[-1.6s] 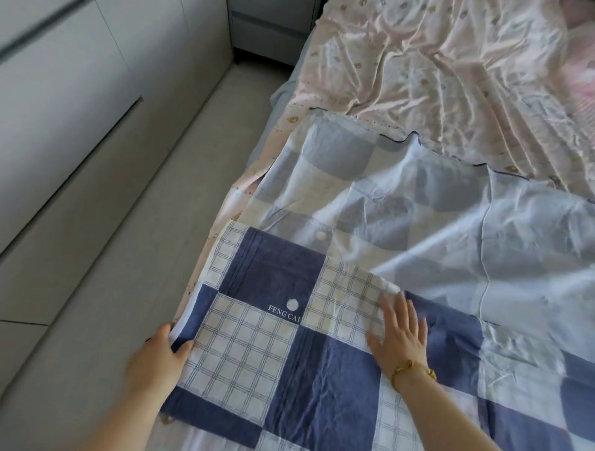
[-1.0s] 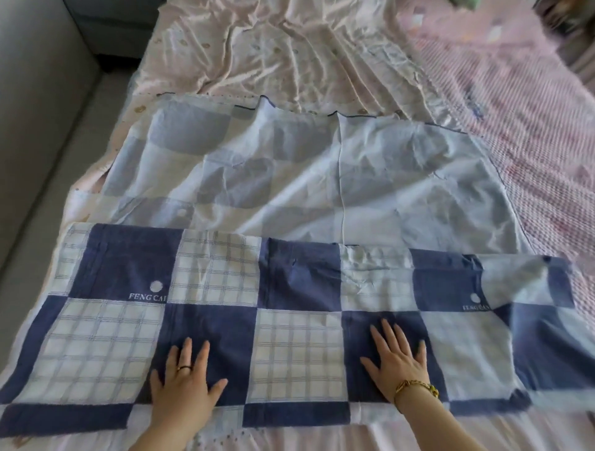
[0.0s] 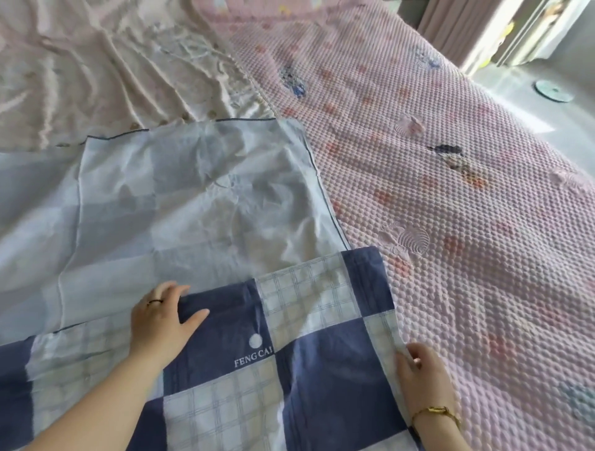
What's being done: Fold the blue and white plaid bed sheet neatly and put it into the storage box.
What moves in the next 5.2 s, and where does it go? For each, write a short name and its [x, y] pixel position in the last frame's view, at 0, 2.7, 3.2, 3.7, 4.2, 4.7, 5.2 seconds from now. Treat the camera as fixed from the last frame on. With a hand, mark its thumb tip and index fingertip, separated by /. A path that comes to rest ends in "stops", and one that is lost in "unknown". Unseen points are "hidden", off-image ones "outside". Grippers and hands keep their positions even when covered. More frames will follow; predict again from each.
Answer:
blue and white plaid bed sheet: [177, 298] hidden outside [91, 389] [15, 411] outside outside

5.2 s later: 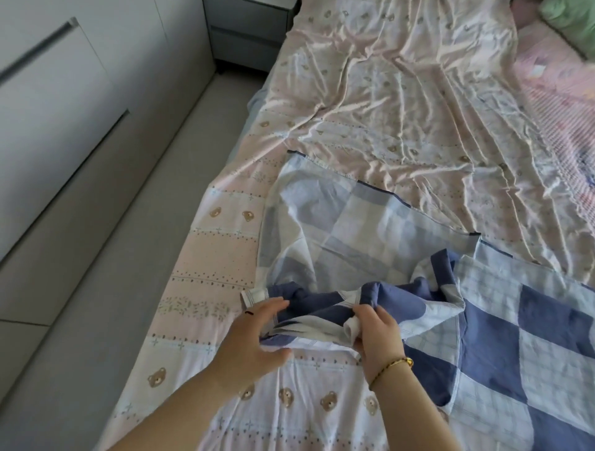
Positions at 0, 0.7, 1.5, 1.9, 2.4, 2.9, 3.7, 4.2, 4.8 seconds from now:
blue and white plaid bed sheet: [428, 302] [375, 278] [332, 272] [322, 258] [323, 259] [310, 249] [315, 264] [321, 263] [337, 281]
left hand: [298, 349]/[296, 302] [218, 285]/[213, 290] [224, 254]/[210, 244] [257, 185]/[246, 179] [267, 179]/[258, 183] [258, 176]/[253, 176] [253, 234]/[250, 217] stops
right hand: [351, 310]/[352, 317] [348, 222]/[351, 229] [331, 231]/[345, 213] [326, 238]/[341, 219] [327, 237]/[341, 218] [321, 237]/[330, 216] [323, 234]/[333, 232] [356, 231]/[370, 224] [360, 264]/[356, 265]

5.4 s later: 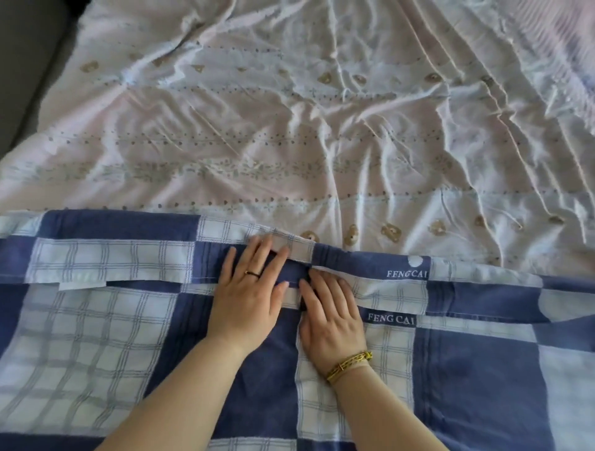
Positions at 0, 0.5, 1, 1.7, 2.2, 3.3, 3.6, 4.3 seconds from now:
blue and white plaid bed sheet: [316, 339] [358, 357] [407, 377] [552, 395] [540, 393] [565, 395] [529, 389] [465, 367]
left hand: [290, 269]/[287, 243] [281, 279]/[277, 241] [280, 279]/[272, 244] [515, 314]/[490, 287] [518, 315]/[491, 287] [520, 317]/[492, 285] [498, 317]/[491, 281] [464, 300]/[436, 264]
right hand: [311, 298]/[305, 274] [510, 314]/[504, 296] [523, 349]/[522, 324] outside outside outside outside [521, 324]/[526, 296]

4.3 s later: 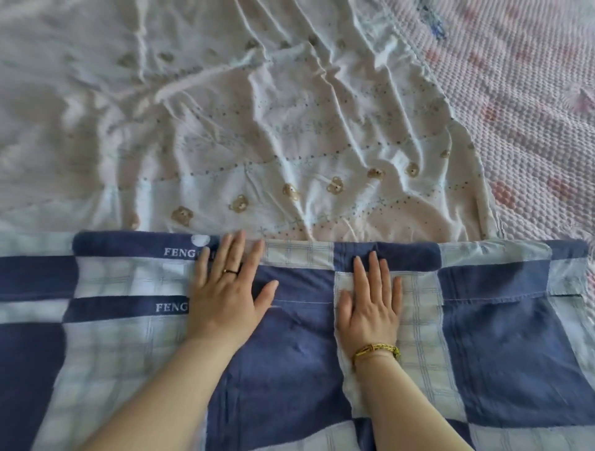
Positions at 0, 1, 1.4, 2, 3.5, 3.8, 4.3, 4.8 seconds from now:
blue and white plaid bed sheet: [279, 344] [40, 419] outside outside outside [467, 446] [421, 381] [434, 368]
left hand: [270, 275]/[253, 242] outside outside outside outside outside/[422, 414] [401, 413]/[363, 352] outside/[384, 346]
right hand: [345, 287]/[357, 257] outside/[14, 450] outside outside outside/[455, 419] outside outside/[579, 301] outside

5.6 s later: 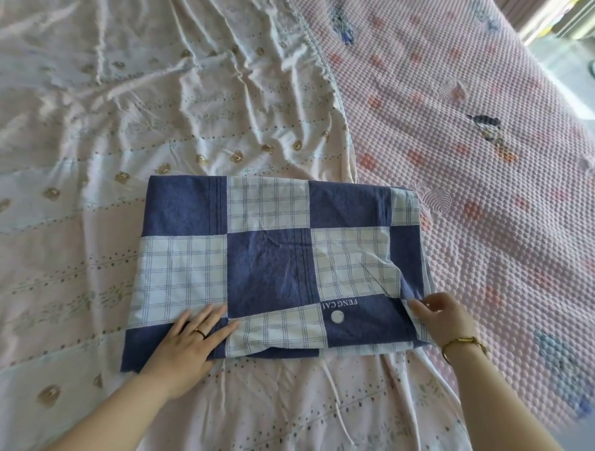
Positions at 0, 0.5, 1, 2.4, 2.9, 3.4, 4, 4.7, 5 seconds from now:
blue and white plaid bed sheet: [277, 268] [278, 269] [278, 270] [238, 312] [255, 297] [277, 295] [270, 299] [264, 297] [295, 282]
left hand: [190, 387]/[238, 309] [189, 394]/[230, 325] [185, 309]/[167, 297] [150, 379]/[180, 356] [217, 233]/[186, 188] [230, 218]/[210, 214] [189, 338]/[181, 335] [189, 362]/[185, 347] [263, 340]/[263, 325]
right hand: [412, 296]/[418, 301] [421, 305]/[424, 311] [408, 290]/[418, 259] [155, 334]/[151, 317] [203, 336]/[206, 342] [248, 325]/[256, 308] [208, 297]/[214, 266] [207, 300]/[224, 272] [215, 290]/[235, 270]

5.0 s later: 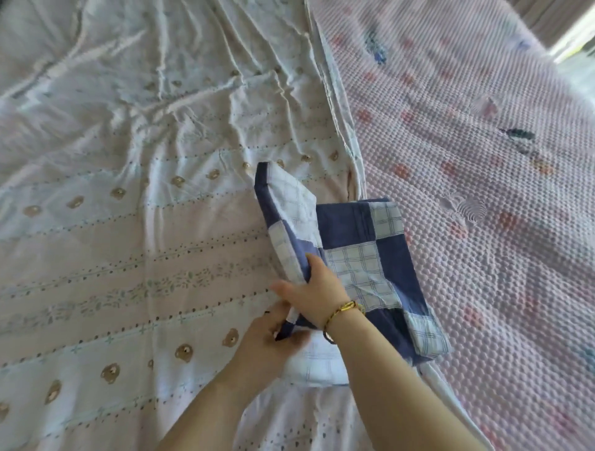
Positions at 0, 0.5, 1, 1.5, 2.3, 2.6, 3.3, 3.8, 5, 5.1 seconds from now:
blue and white plaid bed sheet: [344, 274] [388, 282] [399, 253] [208, 347] [11, 409] hidden hidden hidden hidden hidden
left hand: [314, 327]/[315, 311] [364, 280]/[349, 273] [366, 247]/[364, 233] [184, 360]/[168, 356] outside unknown
right hand: [271, 279]/[285, 263] [419, 278]/[416, 275] [426, 239]/[434, 239] [229, 358]/[259, 323] outside/[96, 369] unknown

